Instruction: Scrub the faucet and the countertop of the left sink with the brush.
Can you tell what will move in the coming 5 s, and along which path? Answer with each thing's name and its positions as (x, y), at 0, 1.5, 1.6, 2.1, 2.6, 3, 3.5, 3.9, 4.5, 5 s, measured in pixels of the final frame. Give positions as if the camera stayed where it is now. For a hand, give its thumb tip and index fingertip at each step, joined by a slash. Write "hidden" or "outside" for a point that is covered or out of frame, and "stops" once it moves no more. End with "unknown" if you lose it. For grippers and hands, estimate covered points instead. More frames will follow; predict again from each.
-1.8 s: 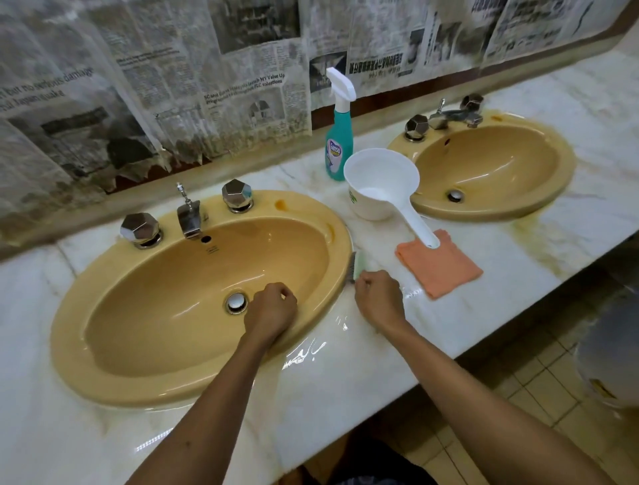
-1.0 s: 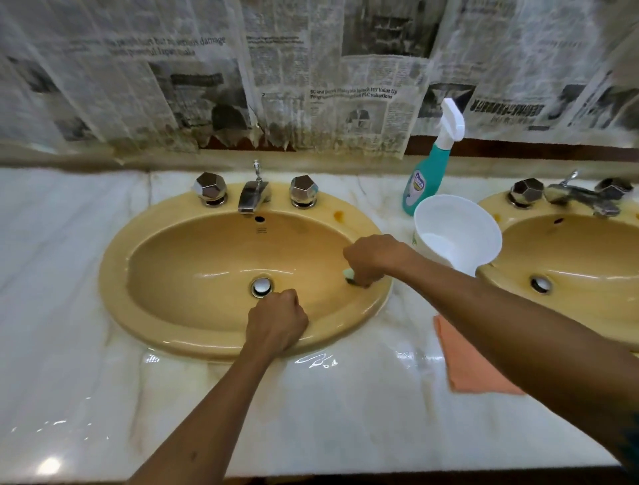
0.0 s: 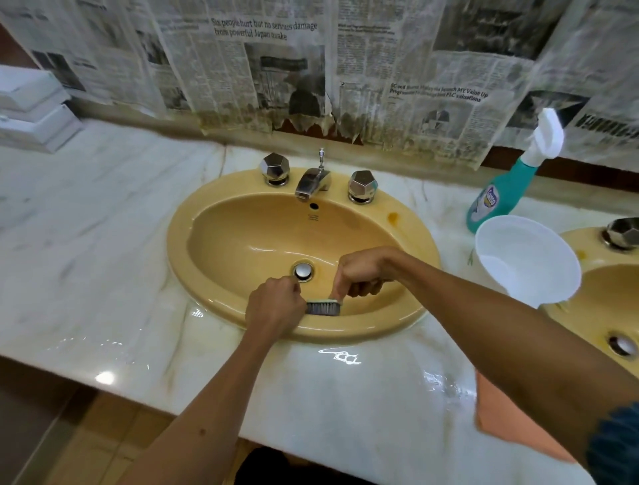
light green scrub brush: (327, 307) (382, 345) (343, 353) (370, 351) (361, 328) (368, 307) (413, 283) (409, 275) (404, 264) (463, 265)
left hand: (290, 292)/(296, 292) (298, 303)/(310, 304) (297, 304)/(310, 305) (298, 303)/(311, 306) (298, 302)/(315, 302) (313, 302)/(329, 302) (331, 301)/(348, 301) (335, 301)/(347, 295) (342, 302)/(355, 295) (378, 299)/(388, 294)
right hand: (341, 301)/(343, 306) (372, 358)/(370, 354) (329, 365)/(321, 360) (365, 361)/(352, 362) (360, 369)/(371, 329) (384, 323)/(379, 306) (425, 299)/(418, 283) (409, 282)/(404, 277) (414, 271)/(410, 264) (466, 282)/(458, 281)

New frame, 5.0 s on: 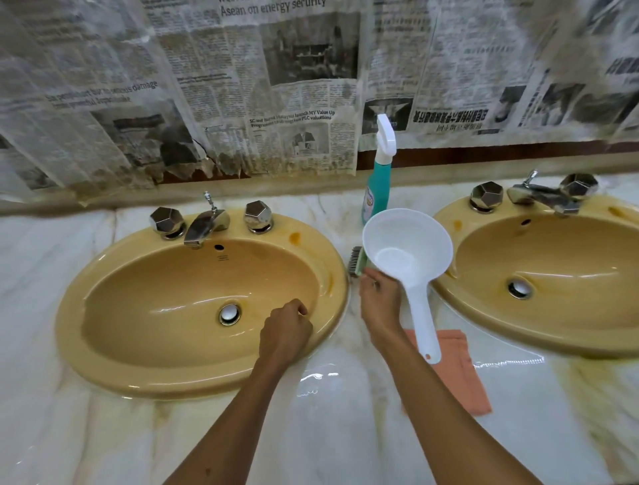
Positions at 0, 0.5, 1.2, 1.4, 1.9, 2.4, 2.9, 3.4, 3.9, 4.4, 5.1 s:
light green scrub brush: (358, 265) (352, 319) (344, 301) (329, 282) (331, 265) (298, 272) (294, 221) (265, 231) (261, 243) (299, 231) (287, 233)
left hand: (294, 321)/(306, 312) (294, 321)/(308, 311) (294, 320)/(310, 313) (296, 322)/(311, 313) (296, 320)/(310, 315) (281, 284)/(289, 278) (243, 262)/(250, 232) (236, 262)/(253, 230) (235, 263)/(254, 232) (240, 263)/(252, 229) (251, 262)/(253, 231)
right hand: (365, 279)/(359, 280) (361, 334)/(359, 347) (352, 318)/(351, 329) (340, 300)/(336, 294) (336, 275)/(333, 287) (299, 285)/(301, 291) (296, 233)/(301, 234) (268, 243)/(257, 247) (259, 253)/(251, 254) (301, 238)/(304, 240) (293, 240)/(298, 238)

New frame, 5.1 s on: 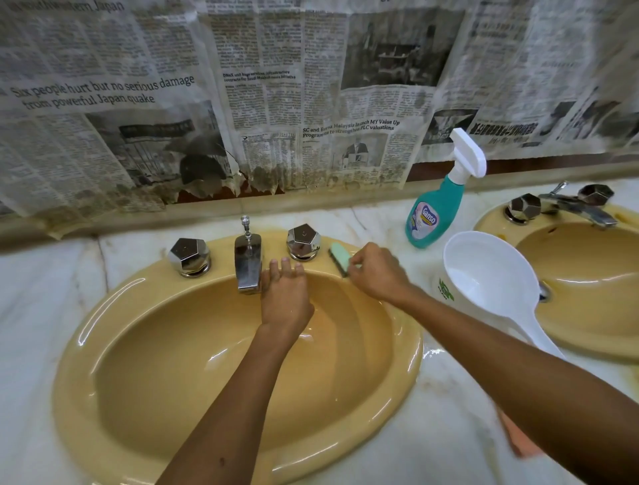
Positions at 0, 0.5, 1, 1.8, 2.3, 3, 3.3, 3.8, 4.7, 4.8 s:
light green scrub brush: (341, 260) (375, 245) (391, 259) (422, 313) (434, 363) (333, 255) (332, 263) (377, 264) (404, 295) (407, 318)
right hand: (353, 269)/(352, 264) (385, 235)/(390, 233) (397, 248)/(405, 254) (435, 325)/(438, 337) (447, 379)/(445, 402) (344, 268)/(344, 271) (348, 277)/(344, 279) (391, 274)/(388, 278) (405, 313)/(407, 315) (416, 338)/(416, 339)

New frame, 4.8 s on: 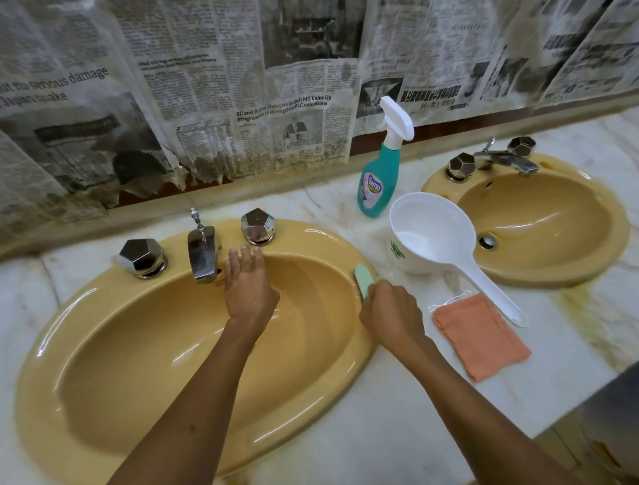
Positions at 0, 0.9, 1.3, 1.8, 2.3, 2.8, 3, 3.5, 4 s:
light green scrub brush: (364, 281) (292, 238) (271, 245) (310, 251) (318, 348) (240, 410) (269, 394) (221, 417) (236, 414)
left hand: (260, 283)/(251, 243) (256, 286)/(253, 244) (249, 282)/(246, 245) (251, 280)/(248, 245) (236, 360)/(247, 326) (140, 425)/(157, 406) (138, 425)/(157, 407) (145, 421)/(157, 418) (145, 417)/(155, 416)
right hand: (374, 297)/(375, 298) (304, 232)/(301, 230) (288, 244)/(279, 240) (323, 246)/(324, 238) (321, 356)/(309, 335) (245, 409)/(237, 411) (270, 388)/(267, 392) (230, 407)/(222, 411) (241, 406)/(245, 402)

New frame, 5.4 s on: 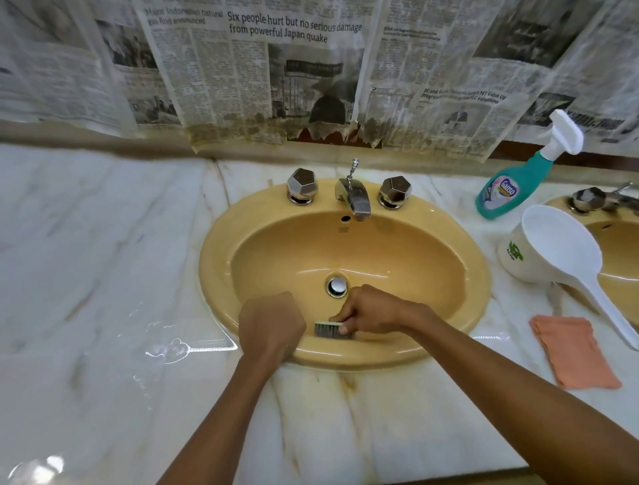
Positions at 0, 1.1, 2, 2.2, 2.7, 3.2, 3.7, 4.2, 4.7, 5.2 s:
light green scrub brush: (333, 329) (332, 308) (364, 328) (350, 329) (329, 327) (298, 325) (285, 318) (319, 313) (308, 296) (283, 318)
left hand: (286, 305)/(289, 307) (281, 305)/(284, 307) (280, 307)/(285, 311) (289, 304)/(291, 308) (245, 284)/(256, 276) (235, 291)/(247, 271) (231, 288)/(235, 259) (228, 289)/(234, 260) stops
right hand: (343, 330)/(335, 327) (343, 316)/(340, 308) (373, 329)/(368, 327) (361, 326)/(365, 337) (340, 325)/(349, 331) (310, 318)/(318, 323) (295, 319)/(293, 321) (326, 320)/(329, 318) (310, 307)/(315, 302) (294, 323)/(286, 319)

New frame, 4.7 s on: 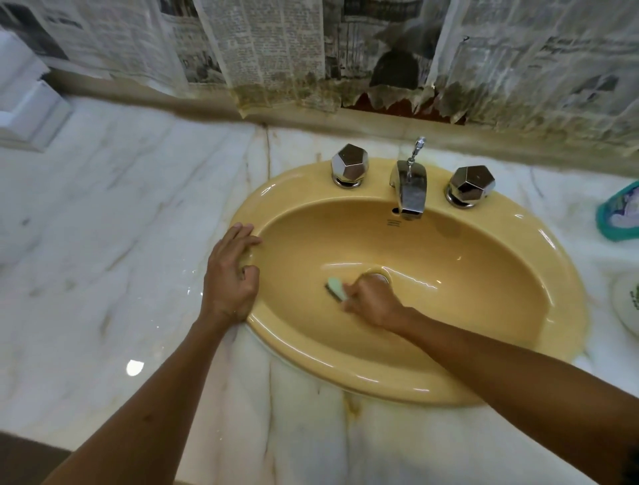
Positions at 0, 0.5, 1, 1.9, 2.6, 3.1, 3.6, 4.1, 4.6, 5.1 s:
light green scrub brush: (338, 290) (302, 311) (304, 314) (273, 281) (326, 298) (354, 265) (299, 287) (289, 269) (271, 265) (305, 282)
left hand: (247, 268)/(259, 241) (249, 269)/(261, 245) (239, 261)/(250, 240) (236, 258)/(251, 239) (237, 258)/(252, 236) (235, 257)/(250, 225) (239, 254)/(242, 225) stops
right hand: (337, 303)/(346, 298) (312, 319)/(306, 312) (316, 316)/(321, 318) (275, 285)/(289, 298) (331, 309)/(341, 306) (357, 273)/(358, 254) (303, 297)/(299, 279) (293, 277)/(295, 258) (274, 276)/(274, 257) (312, 291)/(308, 274)

